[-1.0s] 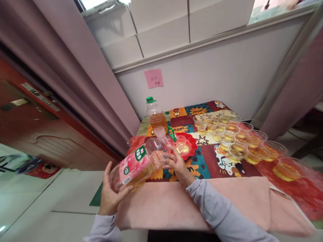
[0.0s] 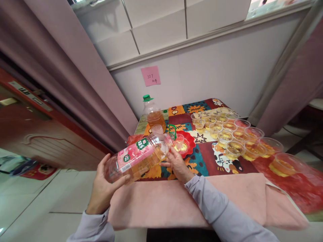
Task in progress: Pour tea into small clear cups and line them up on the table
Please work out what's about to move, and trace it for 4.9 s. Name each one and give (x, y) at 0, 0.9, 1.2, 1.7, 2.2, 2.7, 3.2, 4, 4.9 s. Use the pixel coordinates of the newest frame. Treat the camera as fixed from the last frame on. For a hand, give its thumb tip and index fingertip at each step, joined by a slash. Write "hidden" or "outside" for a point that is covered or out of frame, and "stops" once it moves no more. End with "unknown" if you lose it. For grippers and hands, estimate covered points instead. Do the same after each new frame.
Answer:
open tea bottle with pink label: (138, 158) (140, 156) (140, 155) (140, 155) (140, 156) (140, 156) (140, 156) (140, 156) (146, 159)
left hand: (129, 173)/(111, 154) (130, 169)/(112, 151) (131, 168)/(113, 151) (131, 168)/(113, 151) (131, 169)/(113, 152) (131, 169)/(114, 152) (131, 169)/(115, 153) (132, 168)/(115, 153) (145, 181)/(132, 162)

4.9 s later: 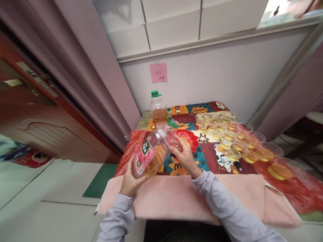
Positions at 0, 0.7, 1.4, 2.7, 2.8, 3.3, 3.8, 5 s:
small clear plastic cup: (183, 139) (182, 139) (190, 127) hidden hidden hidden hidden hidden
small clear plastic cup: hidden hidden hidden hidden hidden hidden (170, 119) (180, 137)
left hand: (150, 173)/(137, 154) (146, 177)/(132, 160) stops
right hand: (170, 147)/(172, 135) (178, 138)/(181, 127) (186, 128)/(190, 117) (177, 126)/(176, 123) (167, 129)/(166, 126) (162, 129)/(162, 130) (171, 124)/(171, 125) (167, 149)/(167, 138)

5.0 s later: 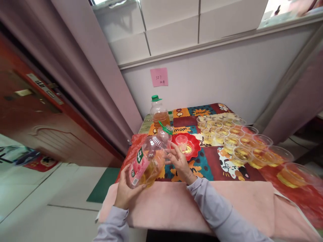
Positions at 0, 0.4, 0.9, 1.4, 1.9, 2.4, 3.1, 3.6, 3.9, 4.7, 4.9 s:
open tea bottle with pink label: (149, 159) (145, 158) (145, 155) (145, 153) (146, 151) stops
left hand: (146, 181)/(131, 165) (137, 177)/(124, 158) (136, 170)/(124, 153) (137, 168)/(125, 150) (138, 164)/(126, 147) (138, 162)/(126, 145) stops
right hand: (167, 154)/(168, 142) (170, 153)/(168, 145) (170, 152)/(169, 143) (172, 151)/(170, 143) stops

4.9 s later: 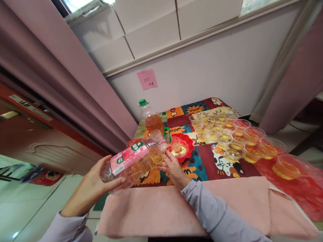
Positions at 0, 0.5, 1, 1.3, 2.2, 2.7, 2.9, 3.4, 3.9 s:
left hand: (125, 174)/(113, 157) (125, 174)/(113, 157) (125, 173)/(113, 157) (125, 174)/(113, 157) (131, 176)/(119, 159) (140, 184)/(125, 170) (139, 185)/(125, 172) stops
right hand: (162, 155)/(160, 149) (162, 154)/(160, 149) (162, 154)/(160, 149) (162, 154)/(160, 149) (163, 153)/(164, 145) (157, 167)/(157, 154) (158, 164)/(158, 155) (169, 148)/(171, 137) (169, 144)/(171, 132)

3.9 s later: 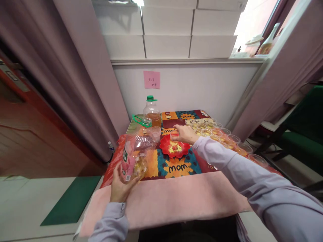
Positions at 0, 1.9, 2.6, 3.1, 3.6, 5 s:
open tea bottle with pink label: (135, 153) (138, 154) (138, 153) (136, 153) (138, 152) (149, 147)
small clear plastic cup: hidden hidden (156, 135) (175, 141) (177, 141) (182, 138)
left hand: (139, 174)/(123, 163) (137, 176)/(122, 164) (137, 177)/(122, 163) (138, 174)/(122, 163) (136, 171)/(121, 160) (143, 156)/(130, 140)
right hand: (172, 138)/(174, 129) (157, 134)/(155, 133) (157, 128)/(158, 128) (177, 144)/(177, 145) (181, 138)/(183, 133) (170, 154)/(166, 142)

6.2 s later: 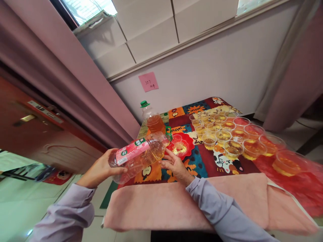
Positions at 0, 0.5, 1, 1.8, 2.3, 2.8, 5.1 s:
small clear plastic cup: (177, 142) (177, 142) (177, 142) (177, 142) (177, 142) (177, 142) (173, 134)
left hand: (128, 167)/(122, 152) (128, 167)/(122, 152) (128, 166)/(121, 151) (128, 165)/(122, 150) (128, 165)/(122, 150) (129, 164)/(123, 149) (143, 179)/(131, 167)
right hand: (160, 163)/(163, 147) (161, 162)/(164, 147) (161, 163)/(164, 148) (161, 163)/(164, 147) (161, 163)/(164, 147) (162, 162)/(165, 146) (172, 136)/(168, 121)

